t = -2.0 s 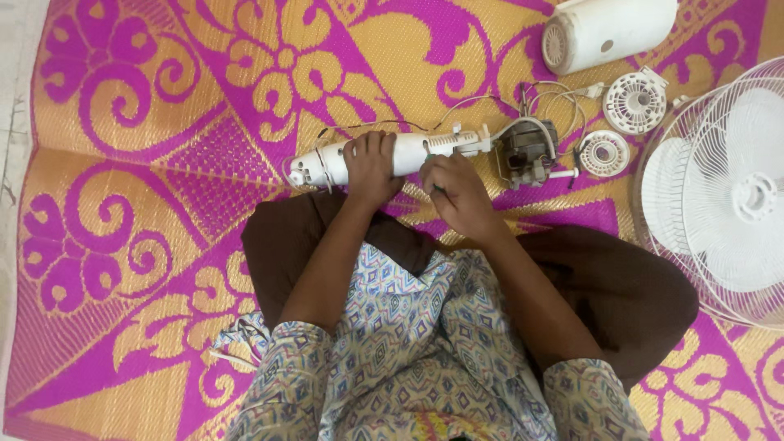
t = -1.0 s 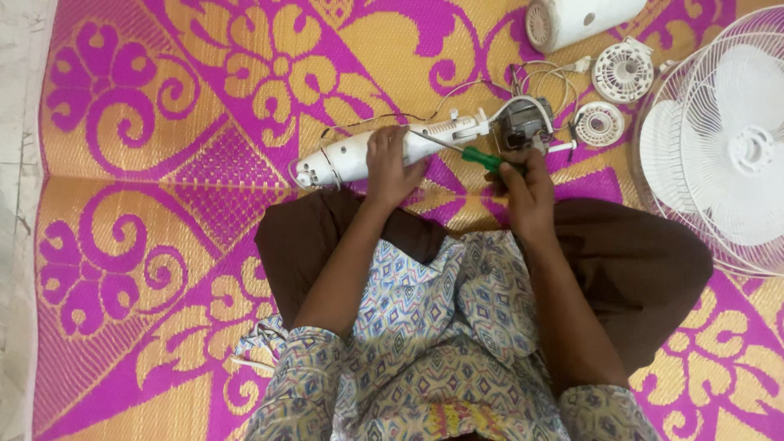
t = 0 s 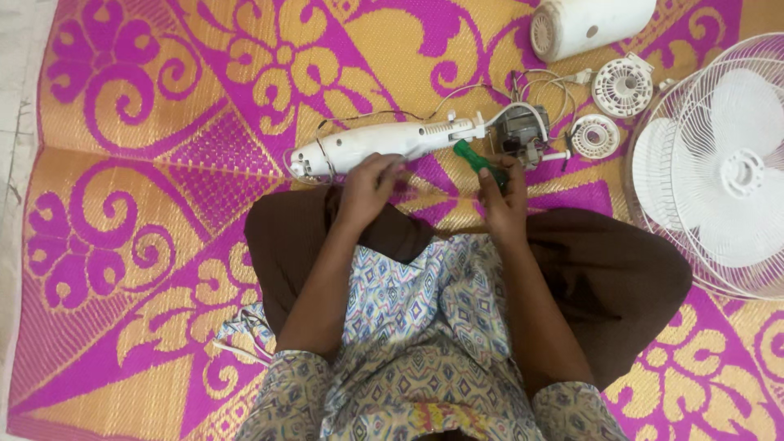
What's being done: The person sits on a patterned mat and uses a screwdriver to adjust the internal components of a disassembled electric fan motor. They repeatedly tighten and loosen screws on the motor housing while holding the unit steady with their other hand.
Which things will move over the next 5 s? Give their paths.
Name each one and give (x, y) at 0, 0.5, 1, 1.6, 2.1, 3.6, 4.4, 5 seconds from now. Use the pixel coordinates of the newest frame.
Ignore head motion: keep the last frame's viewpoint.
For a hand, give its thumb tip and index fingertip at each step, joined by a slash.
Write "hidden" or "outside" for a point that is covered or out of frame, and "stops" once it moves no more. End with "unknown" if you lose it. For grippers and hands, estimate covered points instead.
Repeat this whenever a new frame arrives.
green-handled screwdriver: (464, 151) (461, 175) (462, 182) (465, 183) (453, 187) (455, 210) (466, 167) (445, 150)
left hand: (397, 169)/(402, 159) (408, 187)/(424, 173) (413, 187)/(421, 177) (423, 188)/(432, 174) (422, 194)/(425, 183) (410, 200)/(417, 199) (398, 168)/(382, 132) (395, 166)/(386, 129)
right hand: (484, 174)/(488, 167) (505, 175)/(505, 176) (503, 173)/(498, 179) (499, 174)/(497, 182) (481, 180)/(483, 189) (465, 223)/(466, 206) (473, 186)/(482, 173) (448, 154)/(453, 151)

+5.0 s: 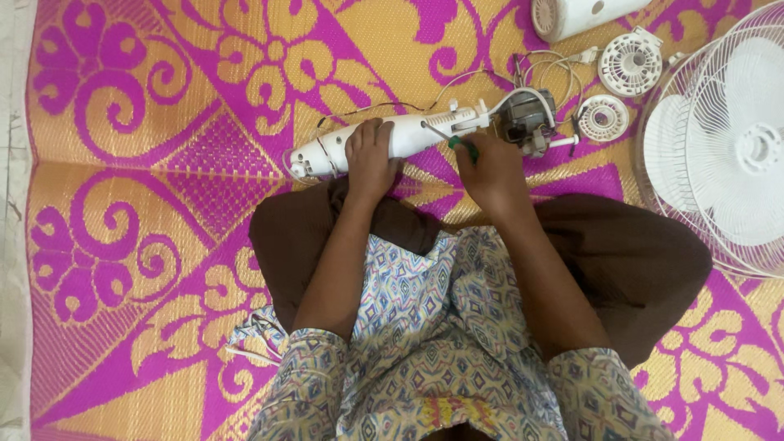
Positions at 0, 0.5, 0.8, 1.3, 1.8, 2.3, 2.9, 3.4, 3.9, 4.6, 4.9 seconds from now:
green-handled screwdriver: (453, 142) hidden hidden hidden (447, 134) (447, 131) (451, 129) (447, 128) (445, 130) stops
right hand: (457, 146)/(461, 143) (435, 137)/(440, 139) (432, 138)/(433, 136) (437, 140)/(442, 138) (435, 136)/(454, 111) (446, 151)/(452, 137) (449, 144)/(459, 127) (457, 143)/(451, 136) (446, 141)/(449, 127) (448, 146)/(454, 141) (456, 157)/(444, 152)

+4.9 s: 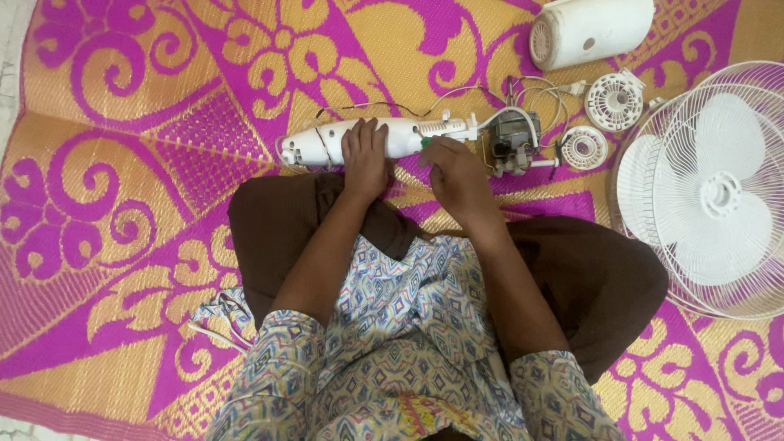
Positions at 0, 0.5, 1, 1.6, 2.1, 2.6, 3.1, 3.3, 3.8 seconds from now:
right hand: (433, 165)/(423, 157) (427, 156)/(430, 144) (436, 164)/(422, 156) (429, 159)/(429, 152) (422, 165)/(439, 144) (423, 167)/(434, 145) (436, 170)/(429, 152) (419, 169)/(430, 149) (429, 176)/(425, 154)

